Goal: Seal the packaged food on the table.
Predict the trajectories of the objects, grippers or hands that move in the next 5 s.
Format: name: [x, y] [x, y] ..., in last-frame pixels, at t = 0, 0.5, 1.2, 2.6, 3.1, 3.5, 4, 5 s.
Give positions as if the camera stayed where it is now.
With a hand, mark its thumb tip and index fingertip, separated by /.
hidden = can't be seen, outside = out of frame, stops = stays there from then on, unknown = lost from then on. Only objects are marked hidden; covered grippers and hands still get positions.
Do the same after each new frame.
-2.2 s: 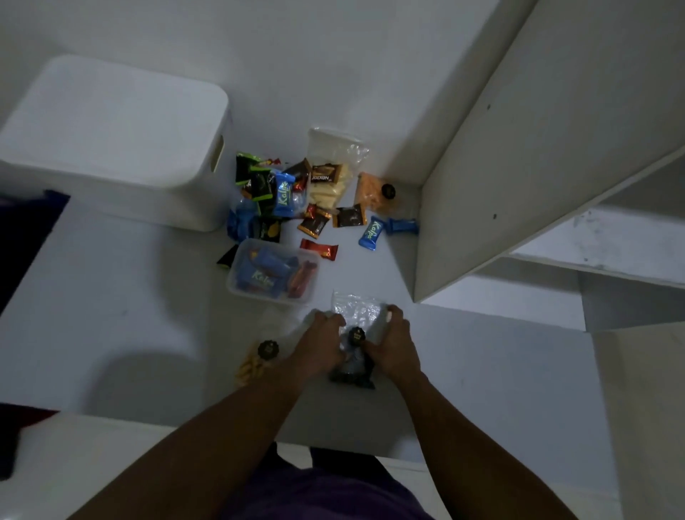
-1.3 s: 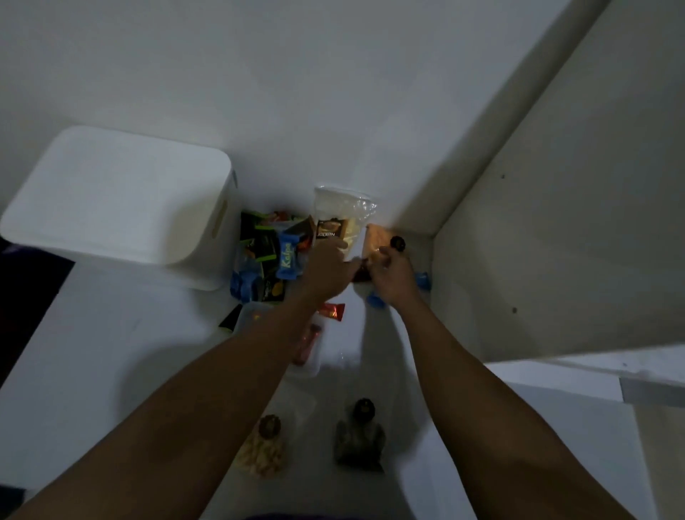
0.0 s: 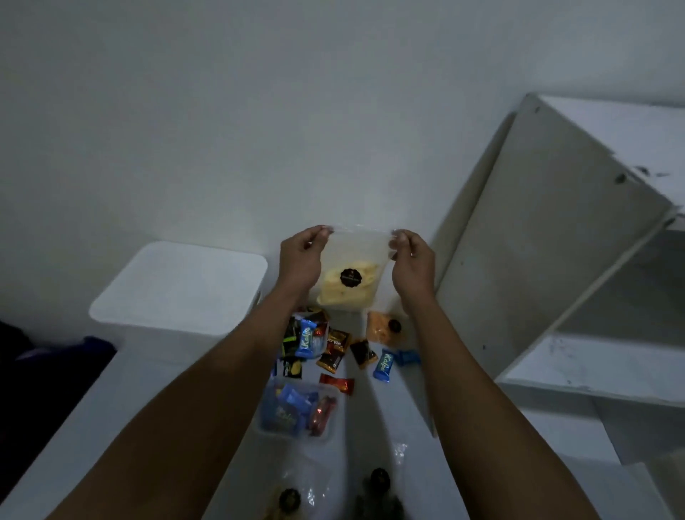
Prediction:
clear bag of pale yellow sticks: [352, 272] [289, 253] [230, 255] [231, 245] [236, 251] [246, 262] [257, 277] [280, 270]
left hand: [326, 232]/[332, 228] [241, 190]/[256, 189] [198, 177]/[216, 182] [209, 172]/[219, 185] [215, 185]/[216, 186] [228, 208]/[232, 180] [243, 213]/[251, 179] [240, 219]/[252, 197]
right hand: [404, 236]/[392, 234] [322, 201]/[338, 184] [216, 178]/[217, 185] [239, 183]/[247, 198] [245, 182]/[255, 199] [245, 205]/[253, 212] [258, 210]/[254, 216] [299, 205]/[294, 218]

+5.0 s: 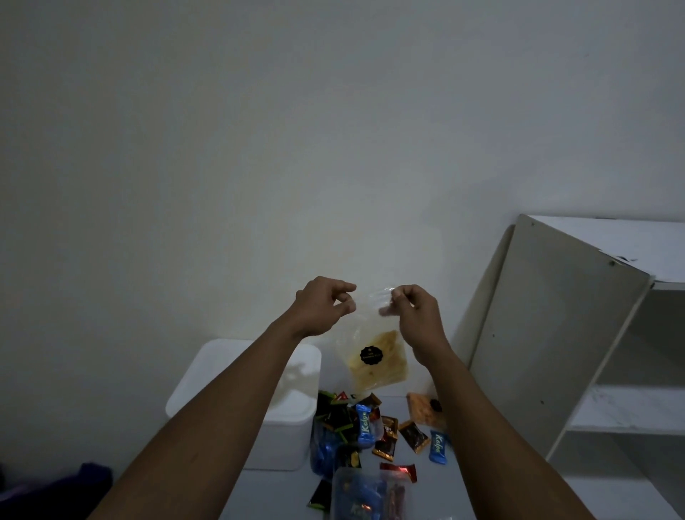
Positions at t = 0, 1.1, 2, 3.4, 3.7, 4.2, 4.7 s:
clear bag of pale yellow sticks: [371, 345] [349, 341] [324, 370] outside outside outside outside
left hand: [356, 303]/[355, 288] [357, 294]/[363, 298] [324, 309]/[330, 315] [322, 499]/[320, 482] outside/[327, 492] outside/[327, 487] [314, 494]/[323, 494]
right hand: [398, 291]/[392, 301] [366, 298]/[364, 300] [358, 330]/[362, 344] [337, 497]/[329, 501] outside/[326, 496] outside/[328, 506] [333, 498]/[331, 511]

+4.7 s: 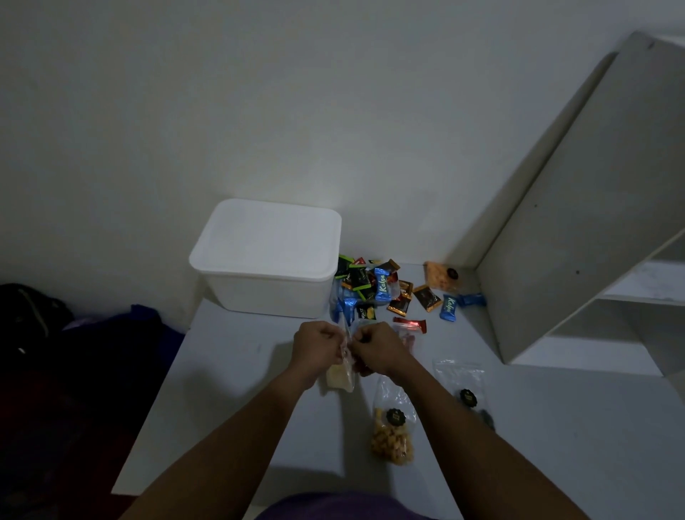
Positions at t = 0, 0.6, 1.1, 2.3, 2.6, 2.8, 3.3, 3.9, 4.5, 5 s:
clear bag of pale yellow sticks: [342, 362] [341, 362] [343, 376] [349, 408] stops
clear bag of orange snacks: [446, 276] [446, 276] [446, 276] [446, 276] [446, 276] [446, 276] [443, 277] [435, 251] [389, 236] [386, 223]
left hand: [336, 337]/[344, 338] [338, 344]/[346, 345] [343, 328]/[327, 324] [420, 318]/[410, 311] [452, 286]/[445, 290] [449, 280]/[444, 272] [442, 283]/[435, 275] [442, 223]/[437, 228] [392, 197]/[401, 201] [386, 177]/[394, 180]
right hand: [353, 341]/[352, 351] [353, 341]/[352, 339] [366, 359]/[361, 358] [451, 320]/[442, 314] [481, 293]/[475, 292] [474, 283]/[477, 279] [461, 276]/[469, 271] [457, 235]/[454, 229] [409, 205]/[411, 201] [400, 186]/[405, 193]

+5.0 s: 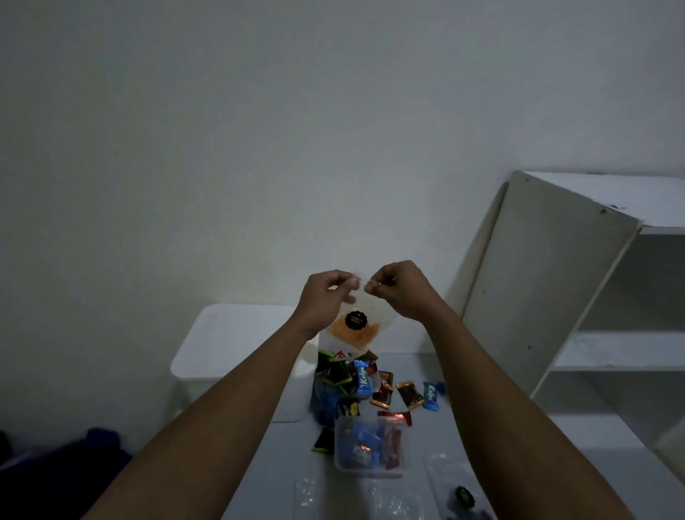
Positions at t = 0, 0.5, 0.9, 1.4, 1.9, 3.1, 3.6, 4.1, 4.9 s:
clear bag of orange snacks: [358, 316] [357, 306] [353, 303] [358, 306] [371, 299] [367, 332] [379, 402] [375, 400] [368, 396]
left hand: [352, 280]/[359, 281] [357, 262]/[361, 267] [355, 259]/[359, 265] [362, 265]/[361, 268] [359, 271]/[357, 270] [372, 305]/[367, 307] [379, 373]/[375, 368] [374, 374]/[371, 371] [366, 384]/[371, 376]
right hand: [365, 286]/[370, 291] [361, 265]/[364, 275] [365, 263]/[370, 275] [373, 268]/[373, 273] [386, 258]/[379, 263] [376, 286]/[377, 301] [376, 362]/[373, 372] [372, 364]/[367, 372] [373, 377]/[368, 375]

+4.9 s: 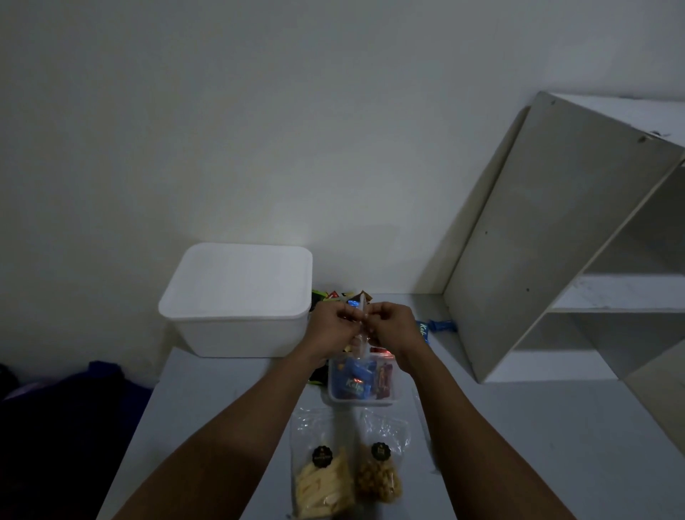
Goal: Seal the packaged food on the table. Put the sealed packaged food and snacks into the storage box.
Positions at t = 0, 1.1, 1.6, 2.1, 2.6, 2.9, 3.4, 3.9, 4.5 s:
clear bag of orange snacks: [362, 337] [406, 392] [483, 424] [491, 426] [497, 425] stops
white storage box lid: [240, 281] [240, 281] [240, 281] [240, 281] [240, 281] [240, 281] [240, 281] [240, 271] [230, 258]
left hand: [360, 325]/[365, 318] [397, 356]/[406, 352] [474, 429]/[470, 407] [483, 423]/[482, 423] [433, 377]/[424, 371] [365, 350]/[360, 350] [290, 319]/[272, 299] [276, 283]/[267, 269] [255, 276]/[246, 259]
right hand: [368, 319]/[362, 317] [409, 396]/[408, 389] [484, 414]/[506, 416] [497, 413]/[497, 404] [457, 379]/[452, 371] [402, 347]/[396, 342] [291, 334]/[305, 298] [284, 328]/[299, 302] [271, 243]/[284, 241]

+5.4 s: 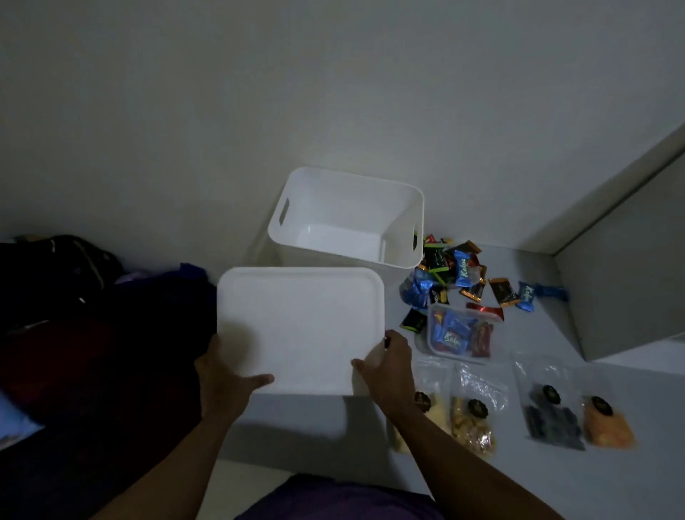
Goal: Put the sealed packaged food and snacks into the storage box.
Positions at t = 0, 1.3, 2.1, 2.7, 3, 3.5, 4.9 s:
clear bag of dark snacks: [550, 404] [555, 402] [584, 354] [489, 203] [400, 178] [387, 218] [435, 245]
clear bag of pale yellow sticks: [422, 407] [423, 410] [443, 352] [426, 223] [365, 185] [373, 214] [424, 237]
white storage box lid: [301, 330] [312, 365] stops
left hand: [276, 379]/[219, 339] [466, 416]/[429, 383] [468, 369]/[437, 347] [414, 189]/[414, 192] [361, 167]/[359, 172] [378, 222]/[374, 216] [518, 317]/[502, 314]
right hand: [352, 360]/[382, 335] [542, 410]/[555, 414] [552, 381]/[560, 370] [506, 195]/[498, 200] [424, 169]/[415, 174] [393, 218]/[381, 223] [559, 328]/[557, 320]

